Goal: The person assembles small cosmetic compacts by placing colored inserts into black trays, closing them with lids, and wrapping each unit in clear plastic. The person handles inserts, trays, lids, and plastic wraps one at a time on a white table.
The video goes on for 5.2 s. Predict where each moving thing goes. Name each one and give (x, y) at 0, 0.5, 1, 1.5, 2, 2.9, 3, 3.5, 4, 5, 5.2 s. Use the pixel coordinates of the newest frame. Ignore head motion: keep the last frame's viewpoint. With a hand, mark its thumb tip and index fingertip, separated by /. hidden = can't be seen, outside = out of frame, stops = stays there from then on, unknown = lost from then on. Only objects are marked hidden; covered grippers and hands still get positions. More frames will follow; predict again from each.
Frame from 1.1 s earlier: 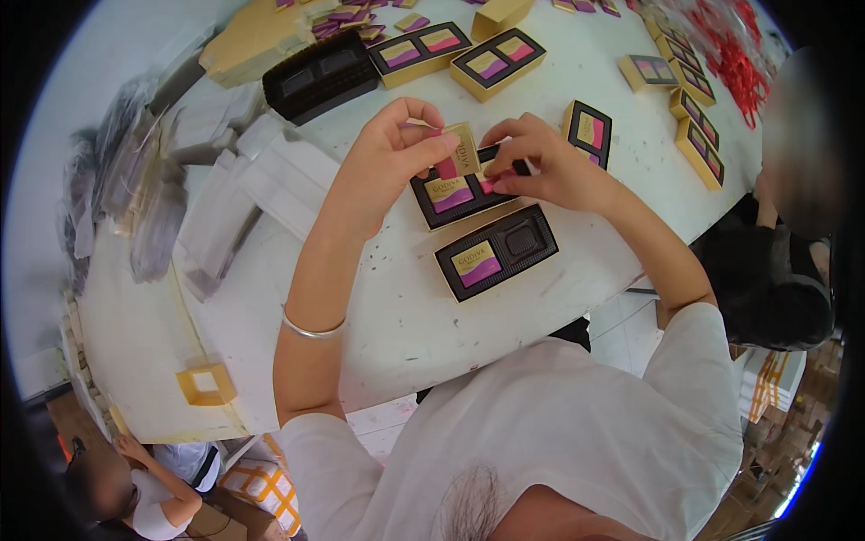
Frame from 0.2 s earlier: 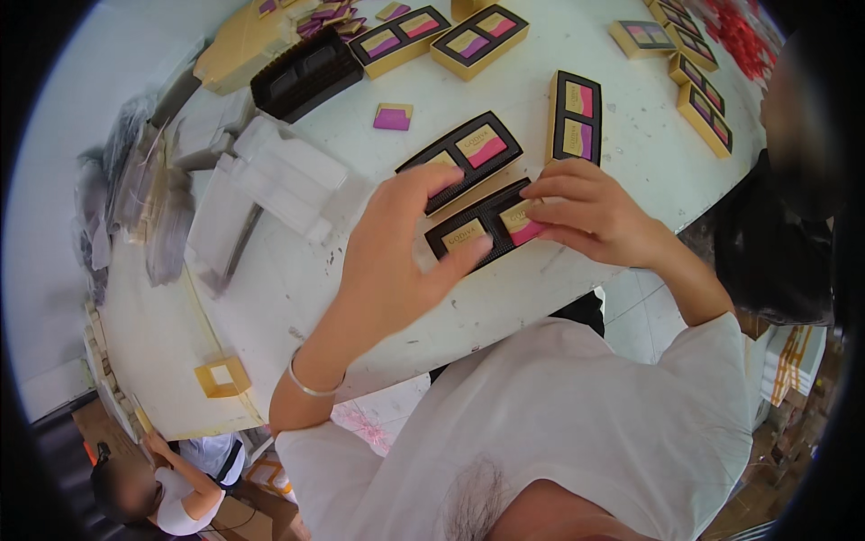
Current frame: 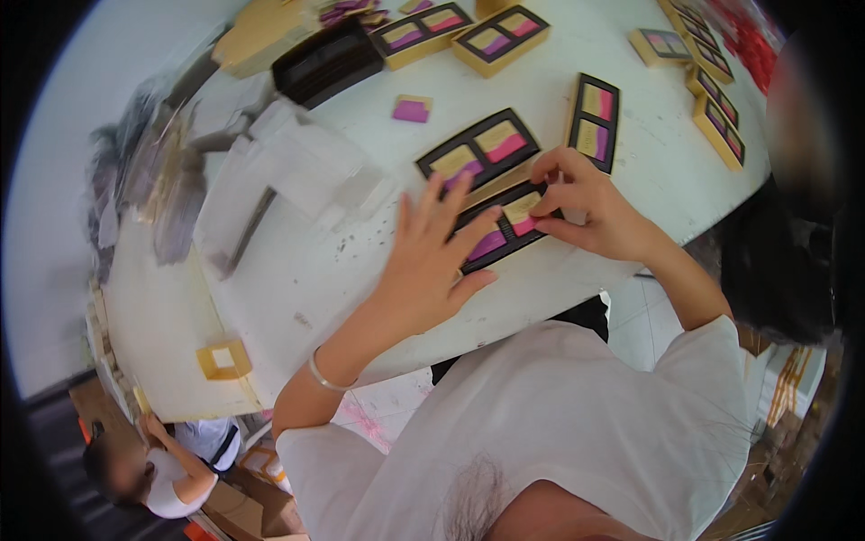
pink and gold packet: (524, 214) (625, 118) stops
pink and gold packet: (500, 141) (500, 141) (500, 141) (500, 141) (582, 113) (628, 63) stops
filled gold box with black tray: (478, 151) (478, 151) (478, 151) (478, 151) (561, 120) (607, 62) stops
filled gold box with black tray: (504, 226) (504, 226) (504, 226) (504, 226) (551, 180) (601, 110) stops
clear plastic sleeve: (318, 165) (318, 165) (277, 188) (308, 212) stops
gold cardboard box shell: (223, 360) (223, 360) (223, 360) (223, 360) (282, 377) (513, 227) stops
purple and gold packet: (412, 108) (412, 108) (412, 108) (412, 108) (412, 108) (431, 104) (443, 97) (491, 226) (527, 356) hidden hidden
black plastic tray: (326, 57) (326, 57) (326, 57) (326, 57) (326, 57) (334, 51) (335, 54) (367, 119) (515, 219) (518, 211) (516, 219)
left hand: (483, 272)/(493, 213) (378, 185)/(317, 155) (248, 196)/(214, 171) (218, 244)/(182, 225) (333, 384)/(281, 347) (324, 86)/(308, 63) (322, 81)/(308, 69) (299, 165)/(370, 120) (468, 250)/(447, 179) (488, 251)/(492, 201) (489, 253)/(501, 208)
right hand: (543, 225)/(547, 214) (562, 177)/(555, 168) (426, 109)/(421, 97) (428, 92)/(425, 71) (530, 230)/(491, 153) (430, 110)/(416, 101) (443, 105)/(428, 97) (505, 121)/(467, 30) (562, 253)/(535, 206) (561, 222)/(534, 193) (566, 222)/(540, 207)

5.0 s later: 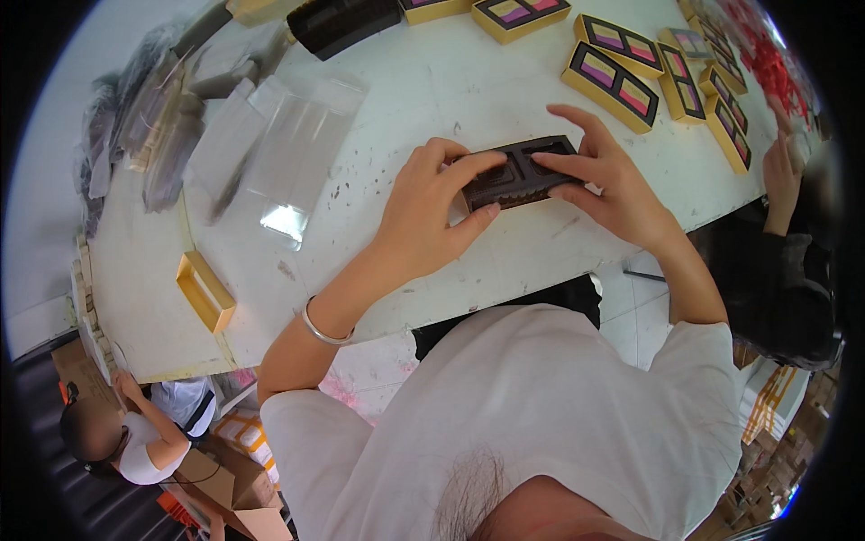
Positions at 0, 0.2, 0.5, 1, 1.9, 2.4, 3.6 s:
gold cardboard box shell: (205, 291) (205, 291) (205, 291) (205, 291) (205, 291) (387, 167) (454, 123)
black plastic tray: (343, 16) (343, 16) (343, 16) (343, 16) (343, 16) (333, 12) (449, 112)
left hand: (486, 213)/(495, 161) (487, 215)/(504, 168) (492, 227)/(506, 156) (496, 241)/(491, 161) (222, 277)/(172, 283) (384, 223)/(356, 138) (437, 162)/(425, 79)
right hand: (564, 191)/(539, 157) (569, 191)/(544, 171) (568, 186)/(556, 165) (575, 205)/(567, 185) (533, 212)/(512, 160) (372, 16)/(360, 7) (452, 87)/(444, 69)

